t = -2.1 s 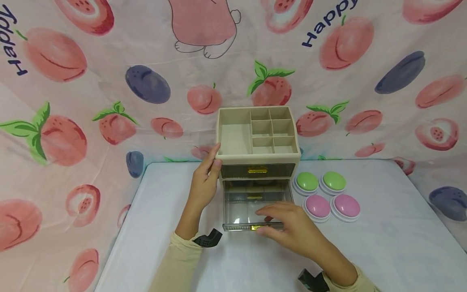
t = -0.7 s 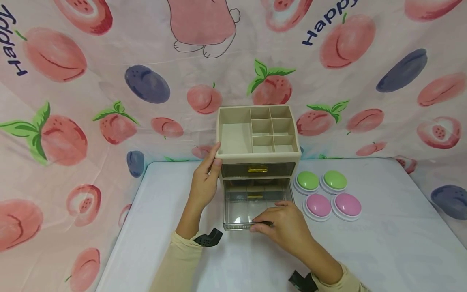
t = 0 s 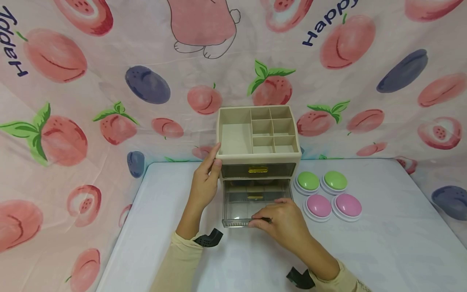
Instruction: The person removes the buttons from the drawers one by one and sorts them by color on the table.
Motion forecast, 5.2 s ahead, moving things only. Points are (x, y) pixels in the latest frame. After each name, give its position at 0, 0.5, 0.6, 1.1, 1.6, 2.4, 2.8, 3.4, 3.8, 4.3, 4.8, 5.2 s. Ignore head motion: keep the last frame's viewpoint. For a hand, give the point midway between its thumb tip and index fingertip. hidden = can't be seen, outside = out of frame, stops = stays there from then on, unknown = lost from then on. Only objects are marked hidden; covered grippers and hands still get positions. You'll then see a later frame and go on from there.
clear plastic drawer with gold handle: (258, 206) (257, 199) (257, 197) (257, 194) (257, 195) (257, 196) (258, 196) (257, 192) (256, 187) stops
right hand: (252, 222) (251, 209) (250, 206) (252, 198) (261, 207) (259, 206) (259, 204) (259, 200) (258, 193) (258, 189) (259, 203) (259, 203)

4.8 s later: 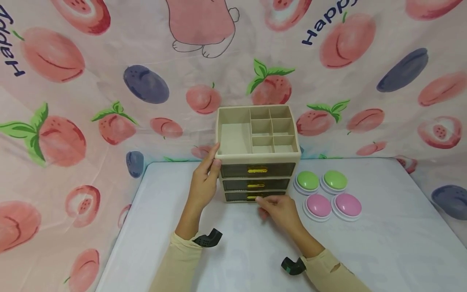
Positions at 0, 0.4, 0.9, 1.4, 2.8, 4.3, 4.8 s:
clear plastic drawer with gold handle: (255, 196) (255, 196) (256, 196) (255, 197) (256, 212) stops
right hand: (258, 202) (258, 202) (256, 198) (255, 201) (257, 229) (258, 237) (258, 237)

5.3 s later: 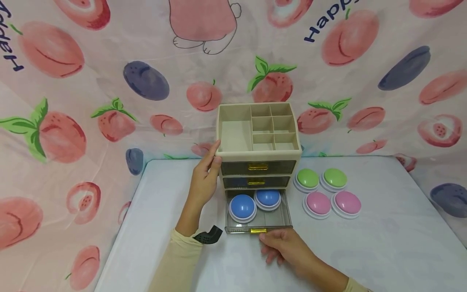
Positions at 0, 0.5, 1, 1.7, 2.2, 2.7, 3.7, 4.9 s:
blue button with white base: (242, 208) (242, 208) (242, 208) (242, 208) (241, 208) (241, 209) (265, 210) (327, 235)
right hand: (260, 241) (257, 223) (246, 209) (240, 205) (238, 206) (238, 208) (260, 209) (321, 236)

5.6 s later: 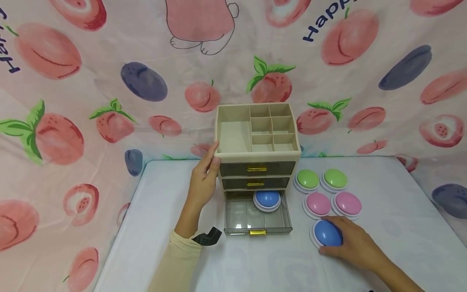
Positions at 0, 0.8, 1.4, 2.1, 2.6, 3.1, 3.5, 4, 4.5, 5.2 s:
blue button with white base: (267, 200) (267, 200) (267, 200) (267, 200) (265, 200) (263, 200) (260, 208) (259, 208) (260, 208) (300, 207)
right hand: (320, 234) (319, 232) (315, 217) (273, 204) (259, 199) (255, 198) (256, 207) (256, 208) (258, 206) (298, 205)

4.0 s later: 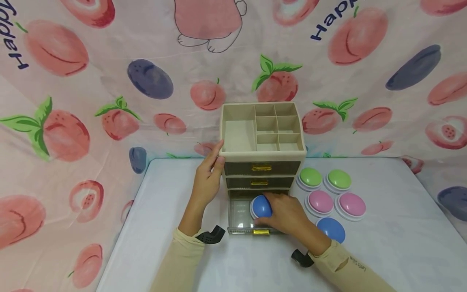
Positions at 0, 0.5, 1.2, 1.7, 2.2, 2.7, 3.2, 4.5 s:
blue button with white base: (263, 208) (264, 207) (306, 207) (364, 212) (372, 230) (367, 233) (364, 234) (361, 230)
right hand: (259, 208) (261, 206) (302, 205) (359, 212) (371, 229) (366, 231) (363, 234) (359, 228)

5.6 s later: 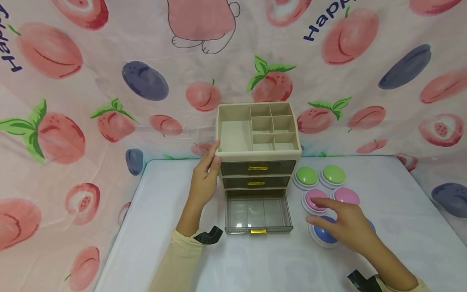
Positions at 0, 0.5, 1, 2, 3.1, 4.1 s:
clear plastic drawer with gold handle: (258, 213) (258, 213) (257, 212) (258, 213) (256, 202) (255, 202)
right hand: (310, 210) (269, 220) (251, 228) (253, 231) (252, 206) (255, 214)

